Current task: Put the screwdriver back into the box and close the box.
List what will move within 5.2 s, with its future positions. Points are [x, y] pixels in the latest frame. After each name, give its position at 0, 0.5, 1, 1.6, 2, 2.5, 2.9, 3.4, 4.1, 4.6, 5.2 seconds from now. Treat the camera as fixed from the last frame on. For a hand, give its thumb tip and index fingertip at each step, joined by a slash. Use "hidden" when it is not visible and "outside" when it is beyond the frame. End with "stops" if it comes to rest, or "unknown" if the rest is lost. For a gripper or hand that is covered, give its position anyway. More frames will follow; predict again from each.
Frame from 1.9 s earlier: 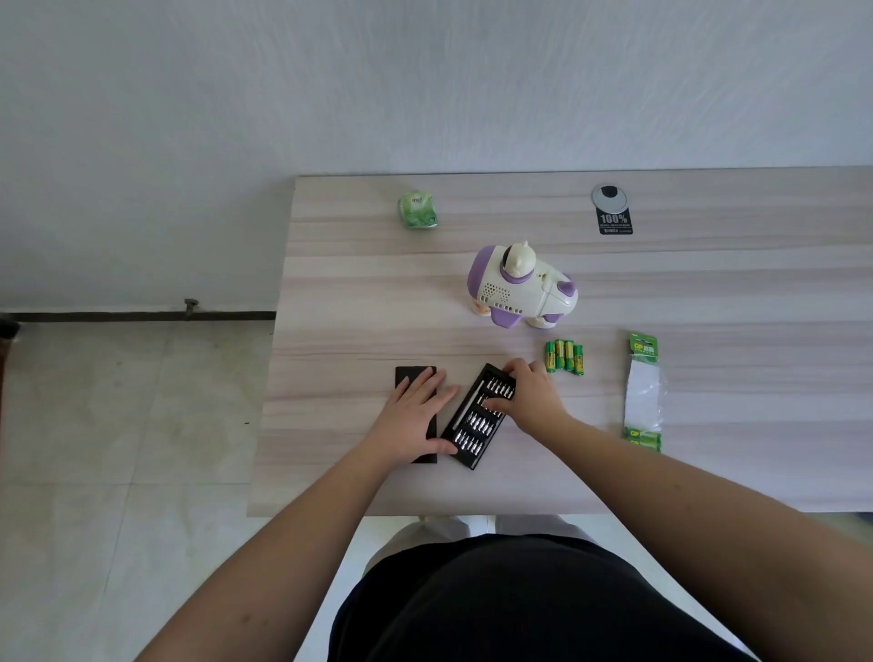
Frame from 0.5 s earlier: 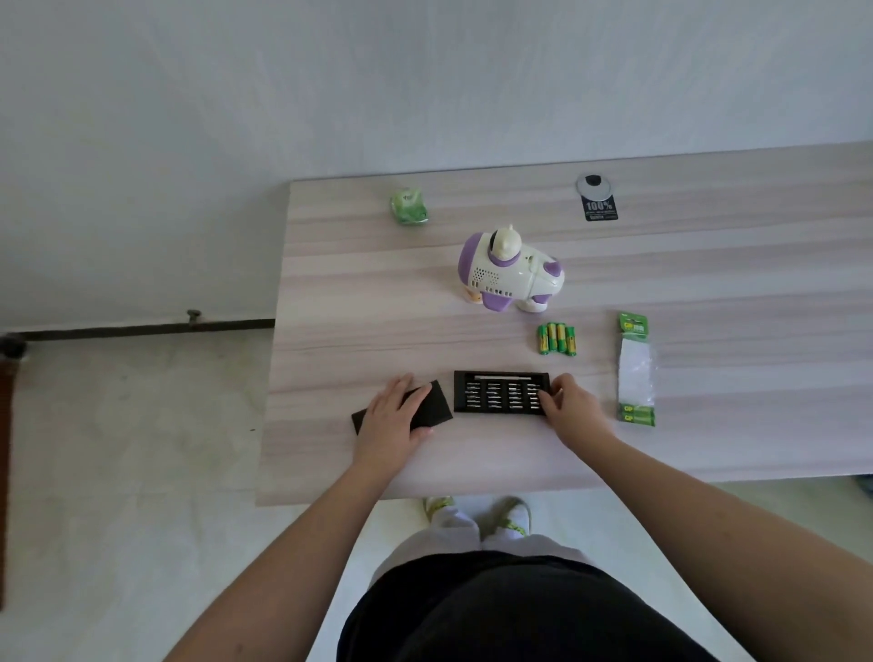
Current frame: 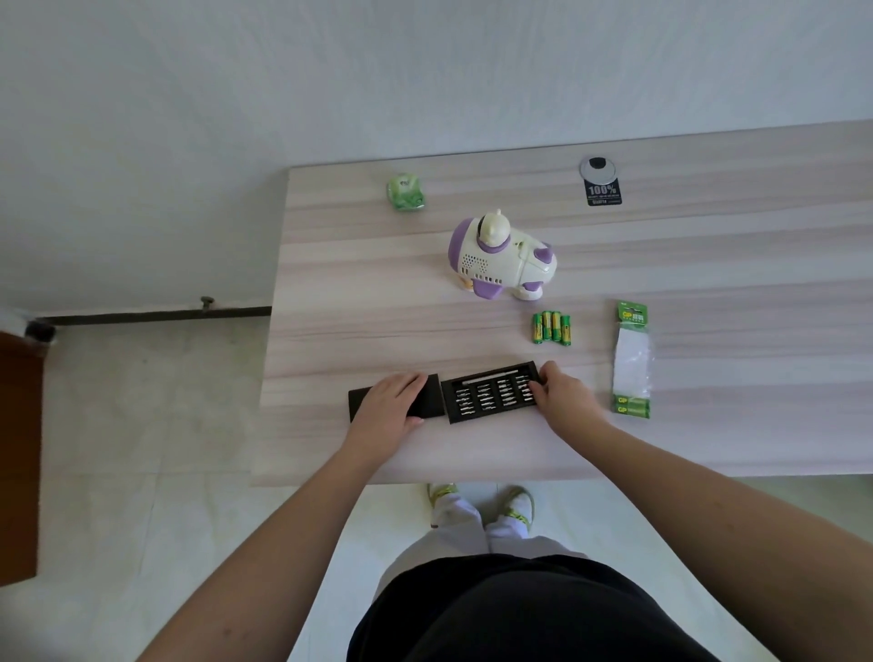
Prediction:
black box sleeve: [396, 403] [401, 403] [401, 404] [404, 406] [405, 404] [412, 400] [420, 394] [435, 388] [432, 384] [431, 384] [439, 386]
left hand: [420, 419]/[420, 373] [422, 423]/[425, 377] [422, 422]/[424, 378] [430, 420]/[432, 374] [427, 424]/[431, 381] [441, 415]/[444, 371] [441, 420]/[449, 377] [457, 413]/[464, 371] [428, 376]/[417, 350] [387, 369]/[382, 380] [399, 371]/[387, 388]

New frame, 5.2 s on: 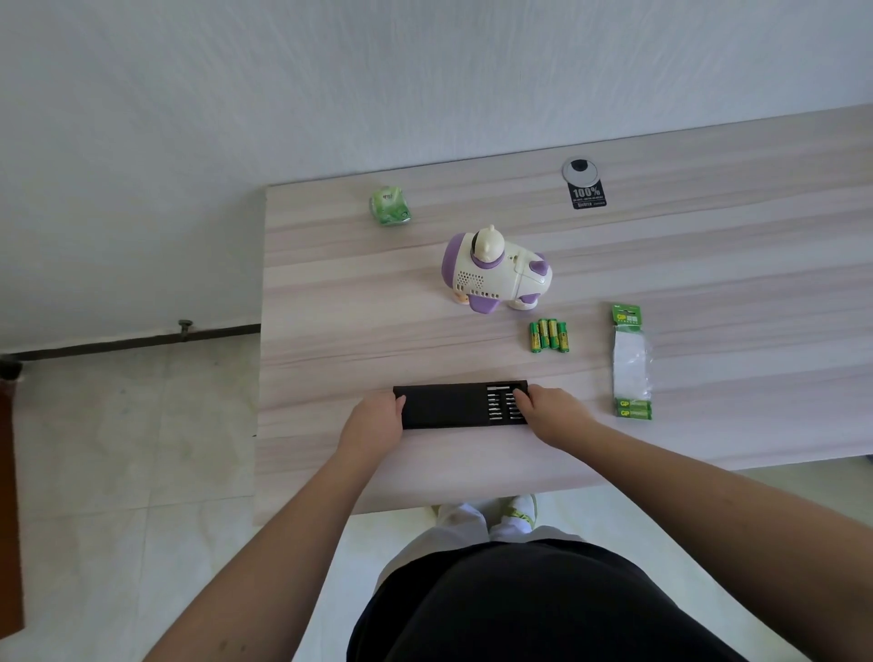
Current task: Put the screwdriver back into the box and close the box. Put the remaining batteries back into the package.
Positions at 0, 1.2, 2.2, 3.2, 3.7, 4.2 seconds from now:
black box sleeve: [442, 405] [480, 404] [453, 397] [450, 398] stops
left hand: [399, 393]/[387, 410] [445, 394]/[425, 415] [442, 415]/[450, 378] [463, 409]/[460, 378] [616, 379]/[616, 371] [623, 379]/[617, 364]
right hand: [520, 389]/[529, 398] [507, 399]/[529, 408] [494, 379]/[495, 373] [526, 374]/[507, 357] [693, 345]/[678, 334] [667, 382]/[647, 365]

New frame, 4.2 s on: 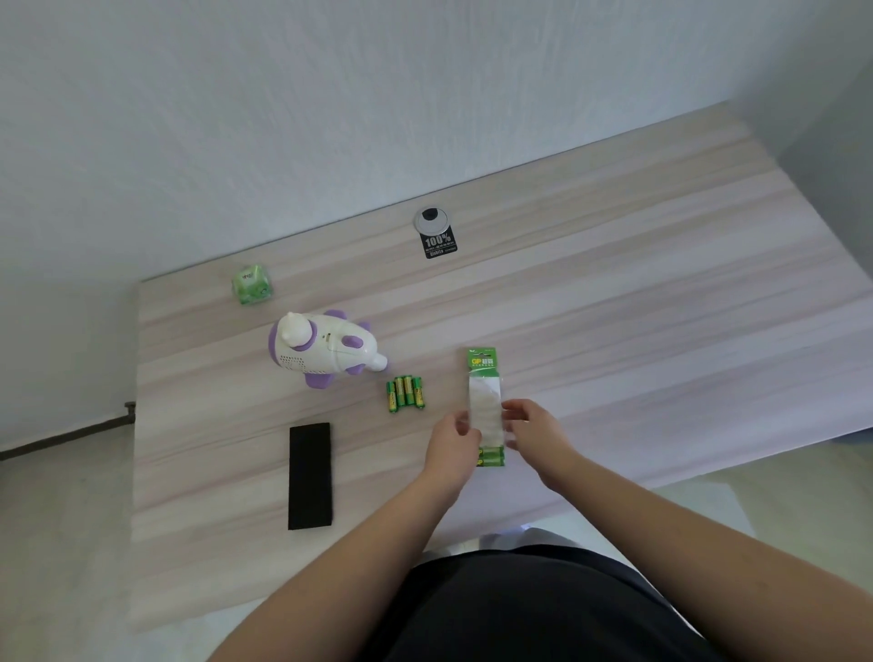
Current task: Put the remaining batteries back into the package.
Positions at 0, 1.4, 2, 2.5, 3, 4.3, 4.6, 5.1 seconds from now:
green and clear battery package: [486, 405] [477, 373] [442, 383] [406, 401] [371, 422] [401, 386] [392, 381] [351, 381]
green and gold battery: [419, 392] [419, 392] [419, 392] [419, 392] [419, 392] [408, 395] [394, 413] [344, 418]
left hand: [471, 430]/[471, 413] [453, 393]/[459, 376] [445, 412]/[427, 386] [383, 421]/[391, 404] [345, 434]/[358, 424] [381, 402]/[394, 384] [372, 396]/[385, 380] [323, 399]/[342, 380]
right hand: [514, 426]/[499, 409] [511, 387]/[480, 376] [467, 402]/[430, 389] [439, 407]/[404, 403] [411, 388]/[412, 368] [409, 403]/[412, 380] [400, 414]/[388, 393] [355, 416]/[343, 405]

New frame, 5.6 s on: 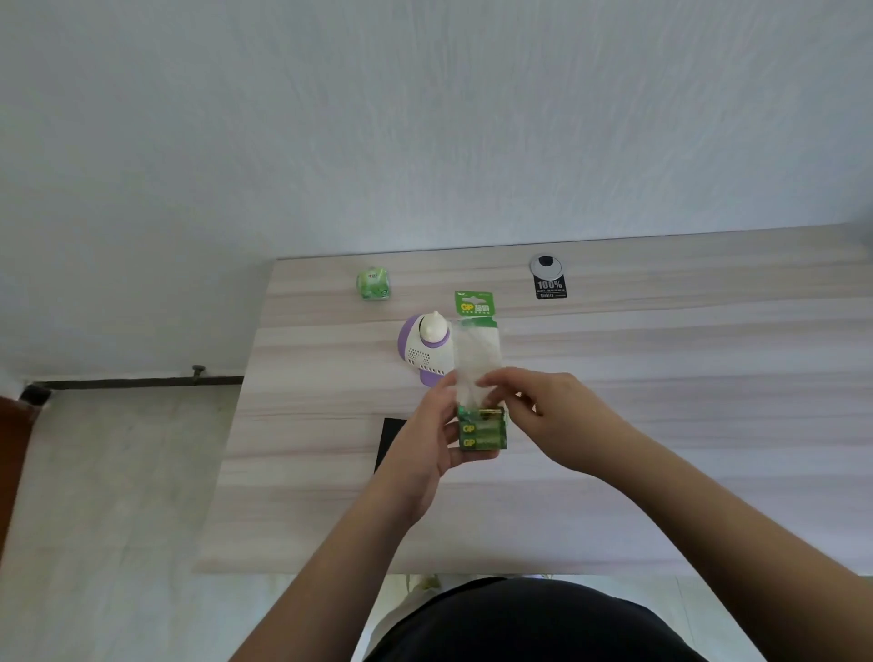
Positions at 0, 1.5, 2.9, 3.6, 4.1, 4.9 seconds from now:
green and clear battery package: [479, 370] [457, 360] [467, 350] [469, 352] [469, 349] [455, 356]
green and gold battery: [482, 415] [469, 406] [471, 400] [472, 400] [475, 396] [461, 398]
green and gold battery: hidden [509, 411] [495, 339] [464, 368] [472, 375] [461, 384]
left hand: [459, 382]/[483, 375] [442, 398]/[445, 370] [441, 383]/[451, 360] [443, 378]/[457, 360] [448, 372]/[457, 360] [438, 379]/[449, 371]
right hand: [510, 393]/[477, 386] [507, 413]/[515, 407] [490, 351]/[505, 324] [477, 376]/[467, 362] [475, 376]/[465, 371] [514, 375]/[508, 372]

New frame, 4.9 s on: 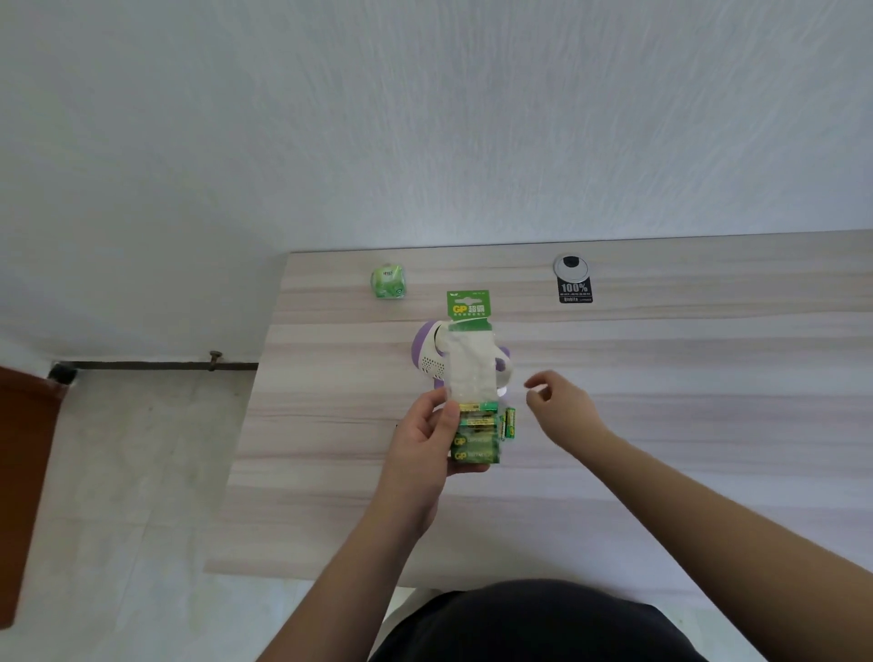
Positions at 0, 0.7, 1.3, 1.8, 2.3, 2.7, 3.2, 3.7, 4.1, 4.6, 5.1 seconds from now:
green and clear battery package: [472, 377] [456, 384] [474, 389] [476, 399] [467, 406] [470, 418] [461, 417] [432, 413] [445, 402] [462, 398] [457, 397]
green and gold battery: [477, 423] [461, 430] [479, 436] [480, 447] [472, 456] [476, 469] [468, 470] [443, 465] [450, 452] [465, 447] [463, 445]
green and gold battery: [477, 408] [461, 415] [479, 421] [479, 432] [471, 441] [476, 456] [468, 454] [440, 449] [448, 438] [465, 433] [461, 432]
green and gold battery: [510, 423] [533, 428] [520, 382] [489, 417] [466, 431] [473, 446] [465, 441] [435, 437] [442, 425] [460, 421] [456, 420]
green and gold battery: [504, 425] [504, 425] [504, 425] [504, 425] [504, 425] [504, 425] [504, 425] [517, 434] [512, 403] [478, 379] [470, 390]
left hand: [454, 401]/[465, 392] [437, 408]/[451, 401] [451, 413]/[464, 405] [450, 422]/[462, 409] [438, 424]/[462, 422] [450, 432]/[466, 436] [444, 435]/[458, 441] [413, 434]/[433, 437] [416, 418]/[441, 422] [434, 413]/[456, 412] [433, 413]/[450, 411]
right hand: [534, 390]/[528, 385] [539, 433]/[544, 429] [517, 389]/[523, 377] [489, 419]/[495, 395] [495, 424]/[478, 411] [490, 439]/[478, 427] [528, 425]/[517, 420] [519, 442]/[518, 438] [512, 405]/[526, 380] [474, 384]/[498, 366] [470, 396]/[475, 374]

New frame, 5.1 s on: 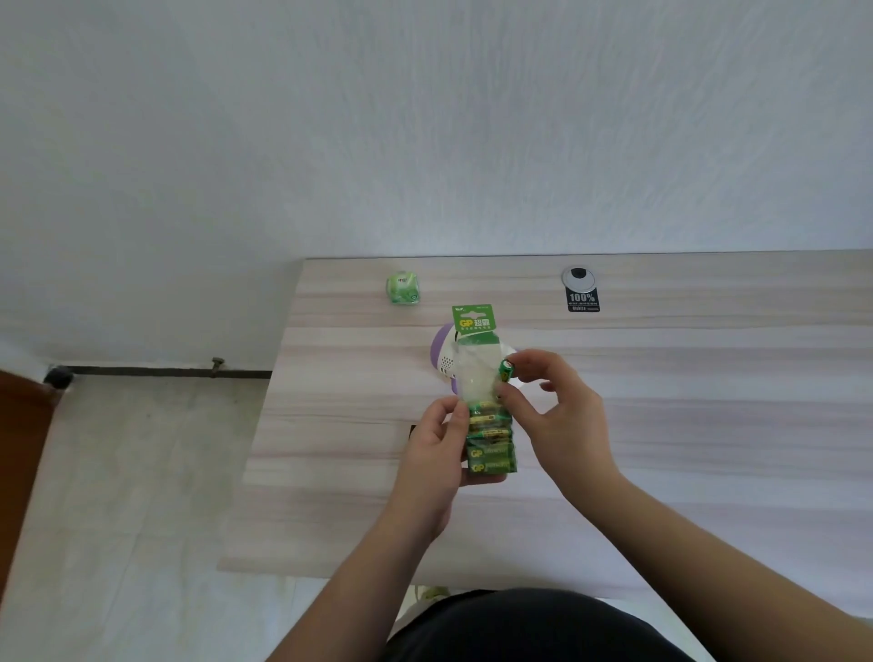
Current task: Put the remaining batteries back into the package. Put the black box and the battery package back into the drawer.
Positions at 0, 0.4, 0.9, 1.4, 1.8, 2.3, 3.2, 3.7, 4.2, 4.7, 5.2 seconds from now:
black box sleeve: [412, 431] [412, 431] [412, 431] [412, 431] [412, 431] [412, 431] [412, 431] [412, 431] [412, 431] [412, 431] [424, 479]
green and clear battery package: [484, 389] [491, 391] [491, 398] [488, 401] [486, 412] [464, 400] [427, 424] [381, 442] [423, 445] [498, 435] [555, 449]
green and gold battery: [490, 434] [497, 438] [498, 443] [494, 445] [493, 453] [480, 443] [444, 470] [393, 488] [420, 491] [491, 480] [555, 495]
green and gold battery: [488, 422] [496, 426] [497, 431] [494, 433] [492, 441] [477, 429] [439, 456] [390, 473] [421, 478] [493, 467] [555, 481]
green and gold battery: [487, 408] [494, 412] [495, 418] [492, 420] [491, 428] [473, 413] [435, 441] [386, 460] [422, 465] [494, 453] [554, 467]
green and gold battery: [502, 378] [495, 376] [491, 402] [488, 405] [488, 416] [468, 400] [429, 428] [381, 446] [419, 453] [494, 442] [555, 455]
left hand: [462, 404]/[476, 403] [471, 404]/[484, 406] [470, 411]/[484, 410] [467, 413]/[481, 411] [474, 408]/[484, 411] [457, 404]/[469, 408] [423, 429]/[434, 433] [374, 446]/[384, 446] [416, 449]/[423, 449] [414, 432]/[410, 428] [444, 506]/[398, 491]
right hand: [499, 385]/[507, 363] [497, 383]/[494, 367] [495, 394]/[485, 392] [512, 394]/[491, 381] [512, 402]/[490, 384] [521, 412]/[500, 392] [445, 428]/[445, 409] [386, 446]/[399, 429] [428, 456]/[423, 450] [506, 442]/[498, 437] [564, 455]/[557, 449]

